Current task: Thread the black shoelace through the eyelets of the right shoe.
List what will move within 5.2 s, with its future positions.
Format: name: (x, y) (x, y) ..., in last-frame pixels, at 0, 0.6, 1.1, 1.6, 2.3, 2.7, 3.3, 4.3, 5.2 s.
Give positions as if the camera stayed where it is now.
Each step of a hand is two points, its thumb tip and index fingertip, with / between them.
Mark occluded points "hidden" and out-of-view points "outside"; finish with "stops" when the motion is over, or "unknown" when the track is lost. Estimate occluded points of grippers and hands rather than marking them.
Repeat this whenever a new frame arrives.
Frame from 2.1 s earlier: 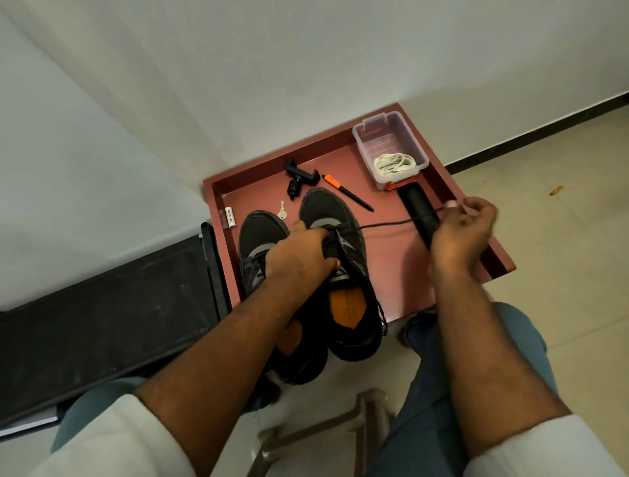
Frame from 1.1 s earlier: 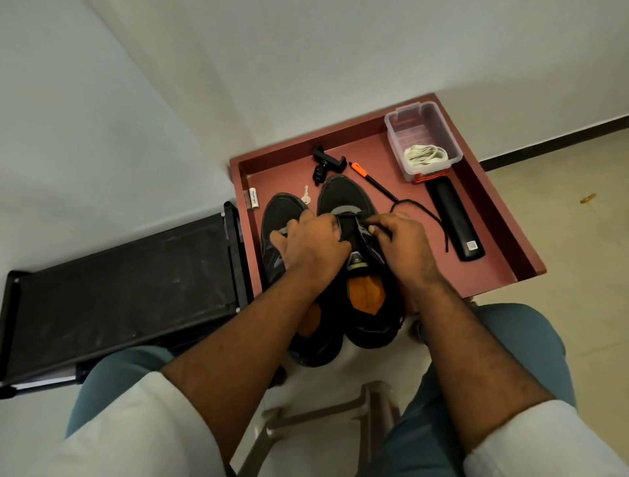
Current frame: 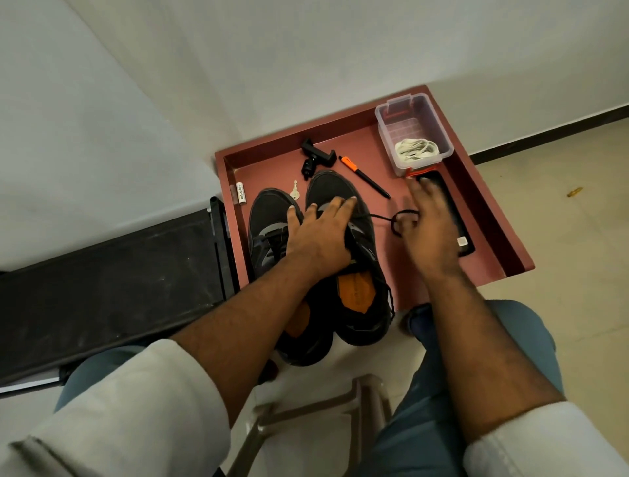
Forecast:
black shoelace: (391, 219) (398, 223) (390, 248) (369, 270) (322, 299) (327, 273) (342, 224) (341, 228) (338, 223)
left hand: (357, 245)/(352, 191) (374, 248)/(354, 194) (354, 296)/(354, 276) (344, 333)/(360, 340) (297, 331)/(296, 332) (302, 291)/(312, 269) (349, 225)/(329, 220) (329, 221)/(329, 225) (328, 223)/(323, 230)
right hand: (404, 211)/(410, 177) (403, 238)/(423, 203) (406, 281)/(402, 282) (408, 242)/(384, 211) (318, 313)/(305, 294) (313, 303)/(294, 240) (351, 219)/(348, 212) (336, 221)/(334, 222) (357, 252)/(365, 207)

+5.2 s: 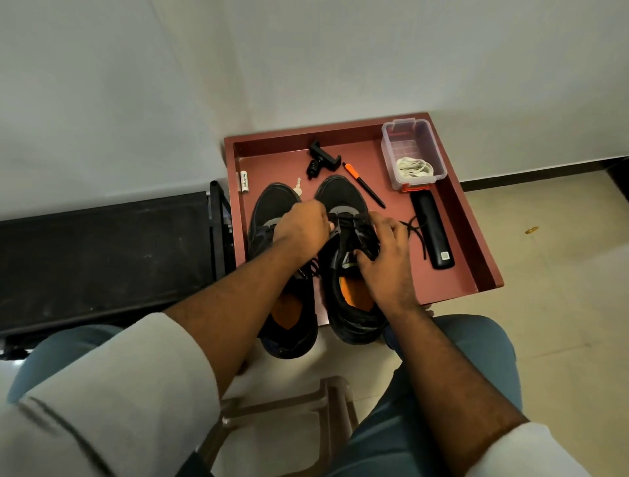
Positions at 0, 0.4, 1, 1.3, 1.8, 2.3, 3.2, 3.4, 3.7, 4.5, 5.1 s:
black shoelace: (342, 222) (329, 222) (330, 223) (352, 222) (369, 225) (373, 226) (394, 228) (399, 232) (376, 231) (403, 233) (396, 235)
left hand: (332, 221)/(326, 227) (247, 173)/(240, 164) (264, 208)/(257, 209) (323, 223)/(327, 202) (350, 230)/(362, 221) (357, 231)/(364, 209) (356, 232)/(361, 219) (359, 230)/(363, 216) (358, 228)/(360, 215) (361, 230)/(358, 217) (364, 232)/(354, 224)
right hand: (356, 252)/(369, 211) (361, 250)/(380, 214) (365, 231)/(365, 223) (369, 232)/(369, 225) (378, 227)/(370, 224) (373, 227)/(367, 227) (436, 227)/(435, 220) (442, 224)/(451, 213) (386, 227)/(382, 223) (446, 232)/(464, 214) (405, 225)/(396, 224)

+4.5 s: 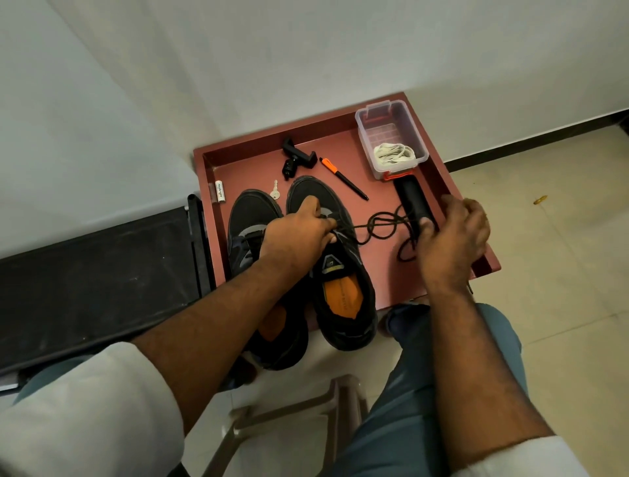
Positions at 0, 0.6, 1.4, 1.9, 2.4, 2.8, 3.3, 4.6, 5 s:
black shoelace: (383, 225) (375, 229) (353, 233) (361, 240) (345, 238) (336, 237) (328, 239) (321, 237) (323, 233)
left hand: (336, 229)/(333, 214) (340, 230)/(330, 223) (328, 197)/(370, 217) (303, 235)/(307, 251) (297, 239)/(296, 250) (302, 252)/(305, 251) (327, 230)/(317, 208) (301, 242)/(313, 233) (303, 234)/(312, 232)
right hand: (429, 219)/(446, 197) (384, 217)/(374, 217) (362, 207)/(348, 183) (381, 226)/(378, 207) (367, 234)/(375, 197) (357, 234)/(356, 228) (322, 242)/(314, 228) (320, 238)/(312, 235) (324, 246)/(330, 235)

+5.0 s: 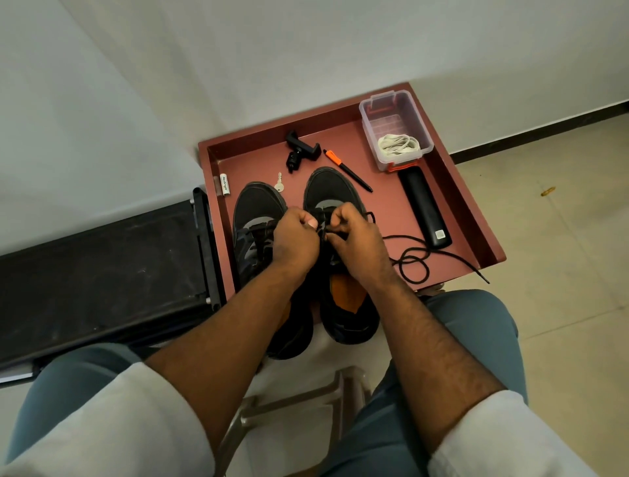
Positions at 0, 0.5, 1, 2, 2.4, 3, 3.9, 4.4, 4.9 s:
black shoelace: (326, 224) (319, 229) (312, 227) (319, 229) (344, 231) (347, 229) (352, 229) (345, 229) (360, 232)
left hand: (307, 226)/(316, 224) (224, 166)/(228, 175) (182, 212)/(179, 219) (284, 225)/(301, 216) (340, 233)/(343, 240) (343, 228)/(346, 235) (338, 235)/(337, 210) (335, 234)/(336, 218) (340, 233)/(339, 216)
right hand: (328, 238)/(333, 227) (338, 242)/(351, 223) (354, 237)/(360, 228) (349, 233)/(351, 226) (353, 232)/(349, 227) (358, 225)/(352, 232) (362, 225)/(356, 226) (349, 233)/(344, 216) (364, 226)/(361, 208)

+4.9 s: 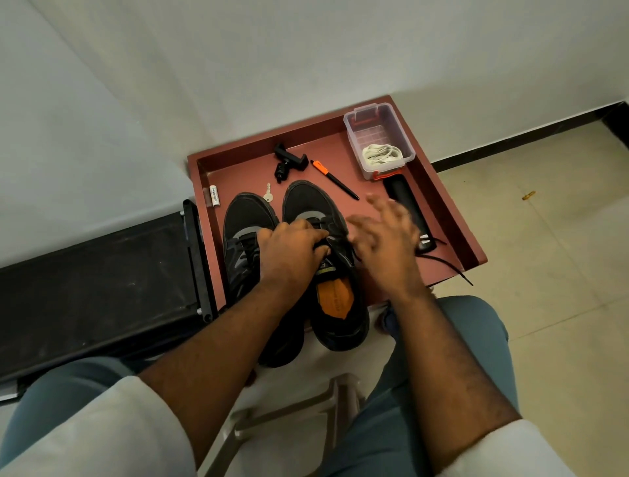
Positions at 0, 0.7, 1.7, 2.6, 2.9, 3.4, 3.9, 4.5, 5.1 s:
black sneaker with orange insole: (327, 266) (326, 267) (323, 266) (314, 269) stops
black shoelace: (346, 239) (368, 246) (352, 232) (308, 247) (308, 246) (307, 243) (309, 239) (314, 238) (305, 238)
left hand: (327, 240)/(326, 225) (328, 251)/(332, 236) (318, 243)/(301, 206) (305, 255)/(304, 265) (296, 259)/(298, 264) (299, 248)/(292, 237) (305, 243)/(299, 227) (302, 256)/(313, 248) (296, 241)/(304, 242)
right hand: (350, 233)/(346, 215) (419, 200)/(413, 208) (363, 233)/(357, 230) (308, 253)/(302, 237) (319, 251)/(316, 238) (303, 256)/(297, 227) (305, 252)/(300, 232) (322, 240)/(318, 242) (310, 243)/(306, 243)

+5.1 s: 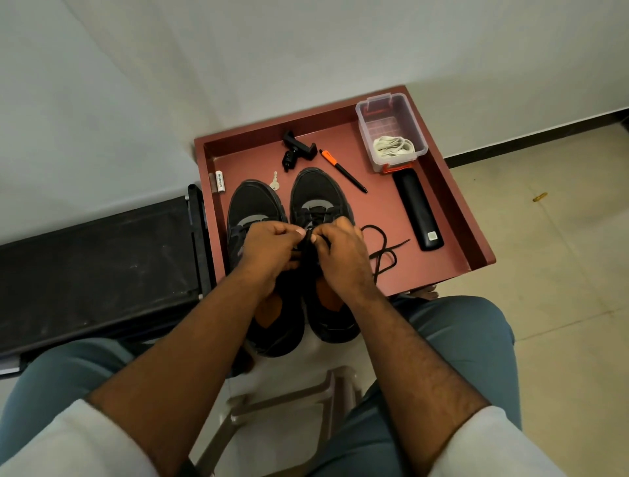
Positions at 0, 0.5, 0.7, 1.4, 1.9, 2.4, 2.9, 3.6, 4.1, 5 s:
black shoelace: (311, 228) (285, 236) (309, 225) (311, 226) (312, 225) (336, 233) (341, 236) (338, 233) (377, 244) (361, 240)
left hand: (302, 231)/(310, 233) (146, 187)/(155, 185) (296, 215)/(296, 212) (296, 234)/(295, 228) (288, 216)/(296, 209) (331, 236)/(332, 243) (335, 233)/(334, 243) (329, 234)/(328, 237) (329, 245)/(331, 238) (332, 244)/(338, 223)
right hand: (315, 233)/(311, 234) (319, 235)/(321, 226) (319, 248)/(338, 216) (327, 247)/(337, 236) (332, 243)/(338, 236) (347, 236)/(343, 235) (347, 236)/(345, 235) (345, 233)/(338, 239) (451, 221)/(445, 217) (362, 221)/(357, 210)

